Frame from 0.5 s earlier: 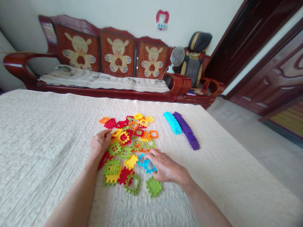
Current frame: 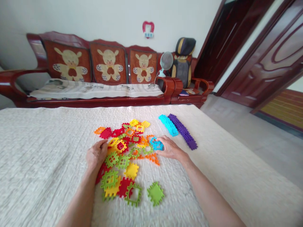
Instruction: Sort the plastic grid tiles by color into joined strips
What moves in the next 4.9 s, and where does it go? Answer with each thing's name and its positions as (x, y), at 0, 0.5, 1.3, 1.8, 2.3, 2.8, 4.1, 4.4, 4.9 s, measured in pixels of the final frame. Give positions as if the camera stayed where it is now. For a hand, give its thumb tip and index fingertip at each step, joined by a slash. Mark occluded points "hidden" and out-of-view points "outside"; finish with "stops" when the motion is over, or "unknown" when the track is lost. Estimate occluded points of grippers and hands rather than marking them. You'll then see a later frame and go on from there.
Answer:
light blue square frame tile: (157, 144) (162, 133) (169, 139) (173, 135) (174, 132) (174, 133) hidden hidden hidden
light blue round-hole tile: (154, 143) (157, 146) (157, 146) (157, 146) (157, 146) (157, 146) (176, 132) (175, 134) (169, 133)
light blue square frame tile: (159, 146) (166, 151) stops
right hand: (158, 151)/(155, 141) (164, 136)/(162, 137) (168, 138)/(173, 137) (170, 137)/(174, 134) (172, 135)/(177, 133) (170, 135)/(171, 133) (174, 134)/(178, 128) (174, 135)/(177, 130) (168, 136)/(168, 129)

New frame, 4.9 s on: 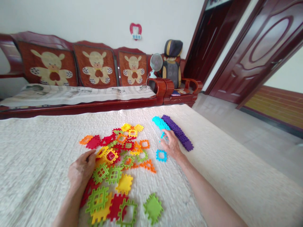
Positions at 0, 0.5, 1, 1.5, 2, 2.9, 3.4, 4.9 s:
light blue round-hole tile: (164, 136) (156, 141) (158, 139) (170, 135) (166, 135) hidden hidden hidden
light blue square frame tile: (161, 156) (161, 156) (161, 156) (161, 156) (161, 156) (164, 153) (163, 151) (170, 139)
right hand: (163, 139)/(163, 131) (158, 146)/(156, 137) (158, 143)/(157, 133) (169, 137)/(172, 131) (164, 139)/(163, 134) (166, 150)/(160, 148) (159, 153)/(164, 144) (151, 151)/(148, 141)

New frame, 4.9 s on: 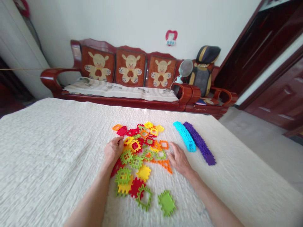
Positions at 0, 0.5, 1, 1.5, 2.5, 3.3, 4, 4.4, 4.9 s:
red triangle tile: hidden hidden hidden hidden (151, 138) (165, 140) (169, 128) (165, 124) (165, 124)
orange square frame tile: (164, 145) (157, 144) (151, 148) hidden hidden hidden hidden hidden hidden
right hand: (169, 153)/(168, 143) (158, 144)/(153, 138) (149, 148)/(147, 140) (149, 152)/(144, 150) (154, 141)/(149, 139) (172, 139)/(164, 134) (171, 130)/(167, 126) (169, 124)/(166, 120) (142, 137)/(134, 135)

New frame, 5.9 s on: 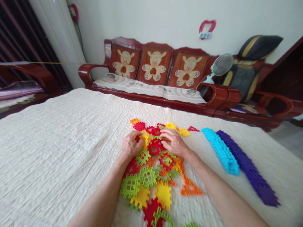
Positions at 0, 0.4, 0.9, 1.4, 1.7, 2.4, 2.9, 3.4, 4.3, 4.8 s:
red triangle tile: hidden hidden hidden hidden hidden hidden hidden (147, 142) (187, 139) (186, 140)
red triangle tile: hidden hidden hidden hidden hidden hidden hidden (146, 145) (185, 141) (183, 142)
yellow square frame tile: (144, 138) (140, 136) (138, 133) (132, 129) (131, 127) (131, 126) (140, 132) (144, 130) hidden hidden
green window tile: (143, 156) (143, 156) (143, 156) (145, 154) (146, 153) (149, 151) (149, 155) stops
left hand: (141, 139)/(143, 135) (136, 136)/(139, 135) (136, 133)/(137, 132) (131, 128)/(130, 126) (130, 128)/(131, 127) (129, 128)/(131, 128) (138, 132)/(138, 126) (140, 138)/(141, 124) (143, 136)/(144, 129) (140, 123)/(138, 119)
right hand: (164, 140)/(161, 137) (158, 149)/(155, 141) (160, 141)/(158, 136) (144, 163)/(135, 165) (141, 168)/(128, 169) (148, 155)/(145, 151) (157, 137)/(153, 139) (153, 143)/(151, 143) (190, 137)/(188, 136) (191, 139)/(188, 136)

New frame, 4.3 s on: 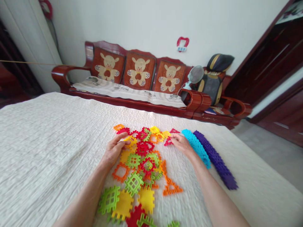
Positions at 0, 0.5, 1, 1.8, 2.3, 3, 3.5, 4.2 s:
red triangle tile: (169, 141) (169, 142) (170, 143) (170, 146) (176, 142) (176, 144) (177, 146) (178, 130)
left hand: (127, 142)/(127, 135) (123, 129)/(122, 125) (136, 132)/(137, 130) (133, 134)/(136, 132) stops
right hand: (172, 139)/(170, 138) (172, 141)/(170, 138) (173, 142)/(170, 139) (170, 148)/(165, 143) (176, 142)/(171, 137) (173, 146)/(174, 143) (175, 151)/(174, 144) (174, 132)/(176, 128)

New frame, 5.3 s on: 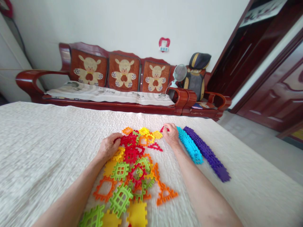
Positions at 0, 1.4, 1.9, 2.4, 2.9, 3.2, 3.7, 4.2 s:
red triangle tile: (155, 147) (164, 143) (168, 132) (163, 129) (162, 129) (162, 129) (165, 130) (165, 130)
right hand: (164, 129)/(162, 126) (166, 146)/(161, 141) (170, 135)/(164, 133) (166, 131)/(161, 127) (164, 132)/(160, 131) (164, 131)/(157, 125) (132, 142)/(134, 136) (135, 142)/(135, 139)

